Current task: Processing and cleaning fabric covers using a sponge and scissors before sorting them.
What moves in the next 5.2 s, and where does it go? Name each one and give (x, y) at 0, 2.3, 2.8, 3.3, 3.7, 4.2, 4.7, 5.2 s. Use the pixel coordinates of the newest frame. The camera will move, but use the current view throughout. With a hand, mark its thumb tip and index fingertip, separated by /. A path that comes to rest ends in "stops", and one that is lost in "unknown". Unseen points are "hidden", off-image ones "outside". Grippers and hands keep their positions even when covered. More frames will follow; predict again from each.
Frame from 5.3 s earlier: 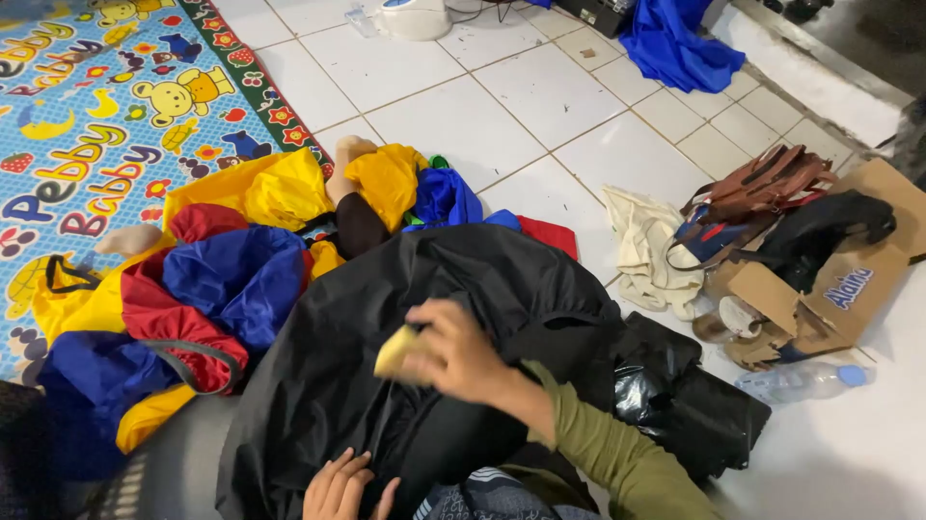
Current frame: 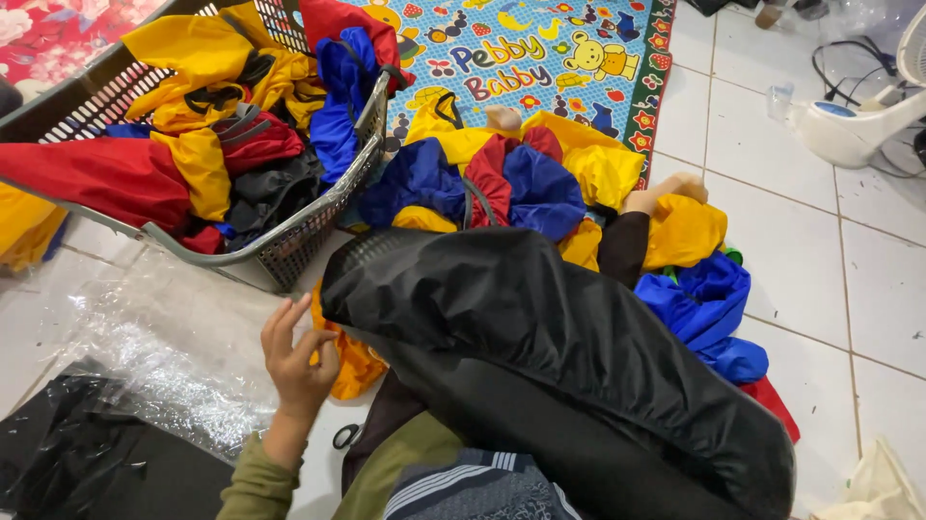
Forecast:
black fabric cover: (550, 347) (551, 331) (533, 317) (533, 317) (528, 334) (503, 321) (521, 313) (532, 327)
yellow sponge: hidden (627, 349) (624, 348) (604, 355) (612, 337) (562, 352) (589, 328) (581, 335)
right hand: (873, 504)/(871, 453) (611, 350)/(629, 325) (610, 350)/(627, 325) (587, 363)/(599, 329) (587, 341)/(609, 313) (546, 358)/(559, 329) (573, 324)/(590, 309) (564, 331)/(581, 314)

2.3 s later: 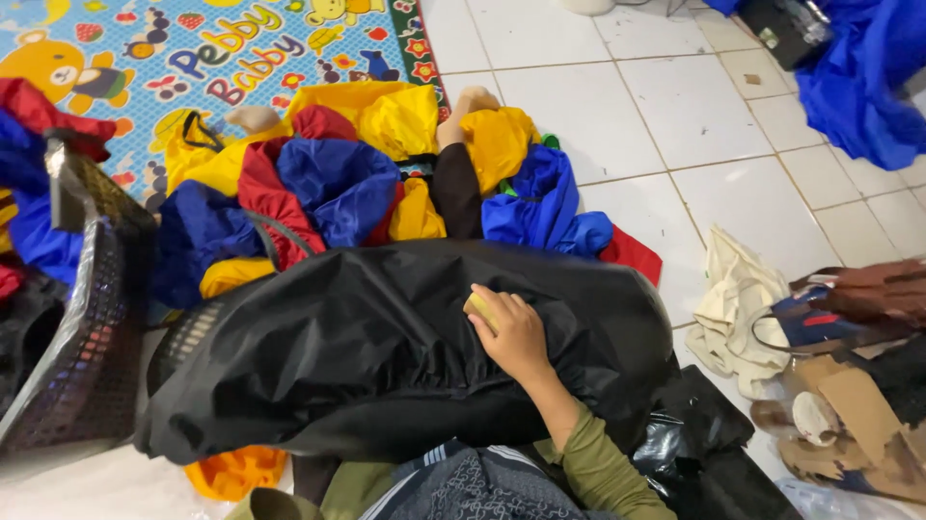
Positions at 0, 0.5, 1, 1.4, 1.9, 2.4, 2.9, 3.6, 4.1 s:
black fabric cover: (398, 339) (373, 337) (358, 350) (372, 361) (342, 361) (371, 329) (385, 339) (405, 364) (377, 378)
yellow sponge: (482, 308) (477, 309) (454, 336) (459, 309) (425, 347) (443, 304) (438, 316) (382, 458) (420, 436)
black-handled scissors: outside outside outside outside outside outside outside (278, 477) (364, 443)
right hand: (470, 316)/(472, 286) (467, 317)/(469, 287) (444, 351)/(437, 314) (442, 323)/(445, 288) (414, 360)/(410, 328) (428, 308)/(434, 287) (422, 321)/(428, 297) (368, 478)/(352, 428) (398, 431)/(384, 415)

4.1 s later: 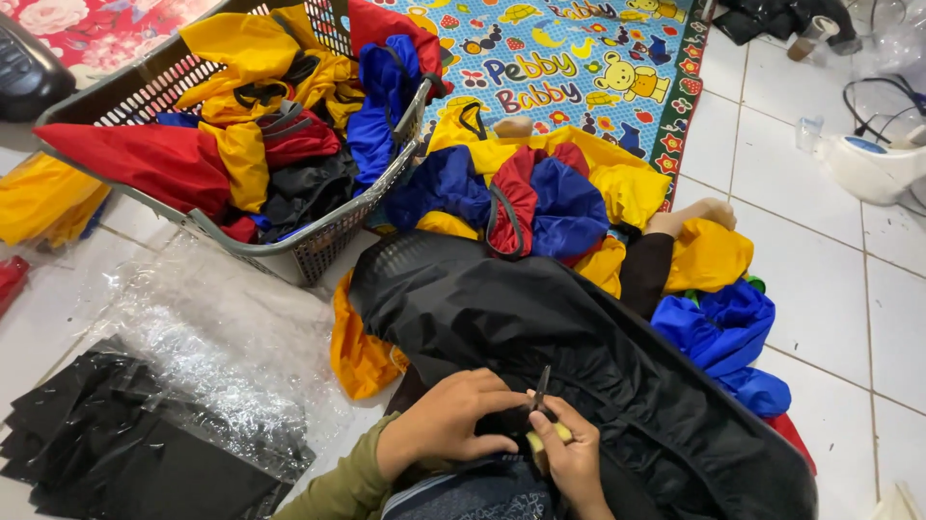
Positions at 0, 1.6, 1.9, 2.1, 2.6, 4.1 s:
black fabric cover: (579, 361) (849, 258) (709, 313) (576, 360) (591, 358) (550, 358)
yellow sponge: (550, 436) hidden hidden hidden hidden (806, 491)
black-handled scissors: (538, 402) hidden hidden hidden (598, 471) (593, 440)
left hand: (514, 439)/(521, 395) (646, 312)/(634, 302) (543, 308)/(573, 288) (485, 363)/(523, 342) (560, 400)/(583, 375) (566, 414)/(601, 402)

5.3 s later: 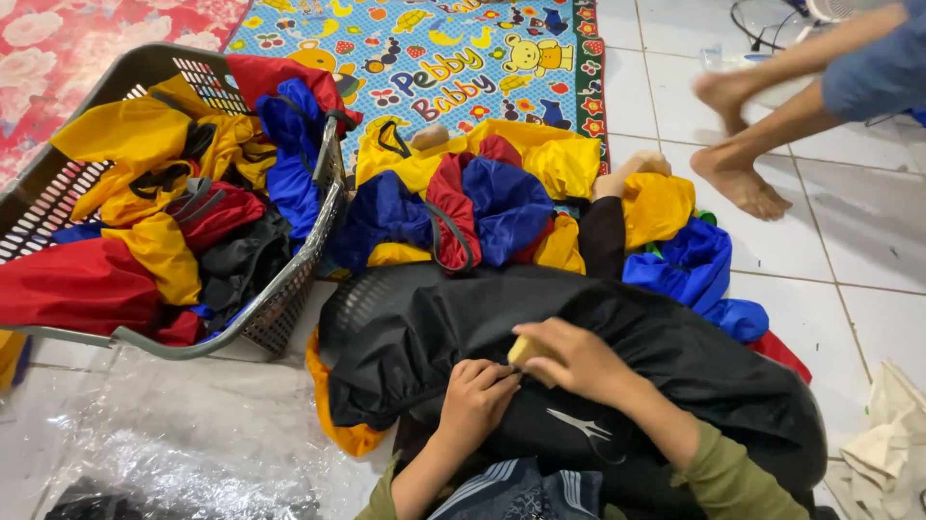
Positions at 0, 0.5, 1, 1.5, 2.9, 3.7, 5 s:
black fabric cover: (557, 339) (559, 337) (567, 328) (575, 335) (546, 351) (537, 347) (515, 352)
yellow sponge: (532, 355) (476, 346) (432, 354) hidden (787, 445) (729, 439) (671, 337)
left hand: (516, 386)/(520, 376) (515, 387)/(518, 379) (513, 391)/(516, 377) (520, 378)/(520, 375) (613, 409)/(634, 388) (683, 445)/(684, 436) (597, 401)/(615, 362)
right hand: (535, 363)/(520, 329) (488, 353)/(471, 327) (430, 363)/(414, 344) (390, 378)/(374, 363) (769, 427)/(787, 423) (719, 408)/(731, 400) (646, 323)/(662, 351)

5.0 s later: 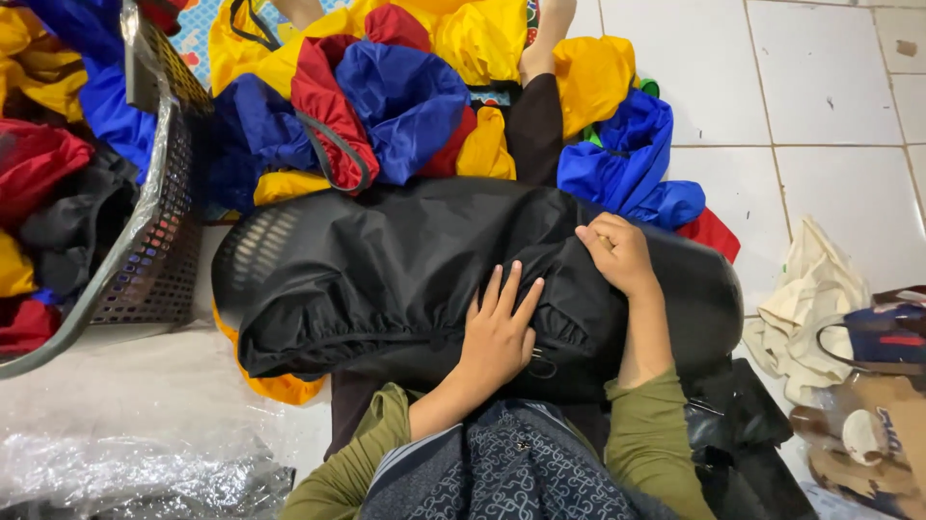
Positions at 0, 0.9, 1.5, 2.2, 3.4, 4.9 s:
black fabric cover: (434, 274) (429, 274) (430, 274) (433, 276) (412, 266) (473, 249)
yellow sponge: (603, 241) (654, 239) (612, 253) (620, 243) (539, 289) (413, 278)
left hand: (523, 320)/(542, 278) (553, 328)/(524, 279) (554, 328)/(526, 278) (554, 328)/(524, 279) (200, 319)/(179, 321) (493, 328)/(488, 309)
right hand: (578, 228)/(594, 256) (660, 241)/(675, 215) (600, 241)/(611, 228) (605, 242)/(611, 226) (501, 315)/(528, 272) (416, 272)/(405, 267)

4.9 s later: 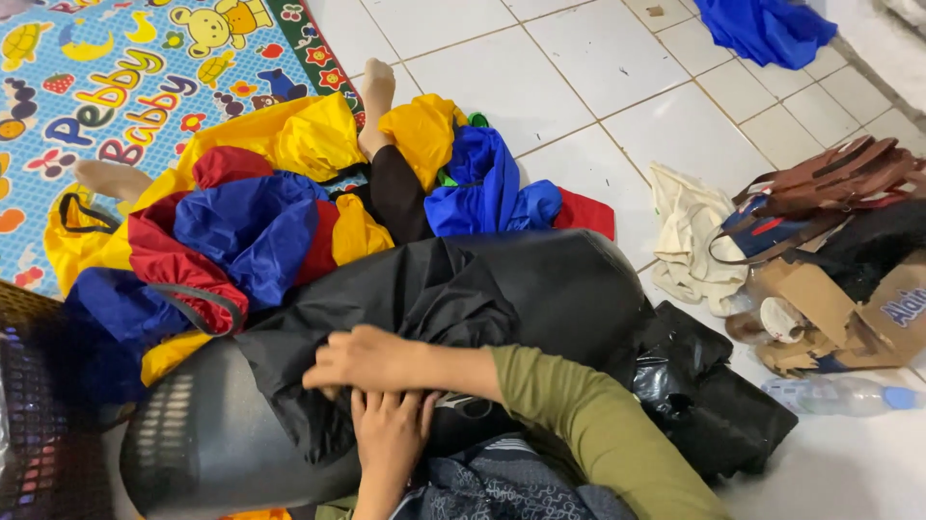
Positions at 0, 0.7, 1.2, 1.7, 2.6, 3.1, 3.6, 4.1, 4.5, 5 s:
yellow sponge: (330, 387) (421, 344) (507, 333) (518, 338) (434, 352) (451, 364) (468, 334) (425, 262) (427, 275) (468, 386)
left hand: (430, 392)/(417, 378) (436, 395)/(420, 361) (421, 397)/(425, 371) (432, 389)/(422, 370) (427, 405)/(407, 388) (391, 399)/(367, 377) (426, 397)/(430, 363) (461, 405)/(426, 360) (437, 396)/(428, 358) (422, 436)/(383, 379)
right hand: (330, 381)/(317, 382) (422, 352)/(405, 324) (511, 328)/(509, 302) (502, 350)/(517, 319) (414, 368)/(424, 334) (444, 371)/(443, 349) (453, 348)/(452, 314) (427, 255)/(418, 243) (425, 273)/(422, 258) (459, 365)/(461, 291)

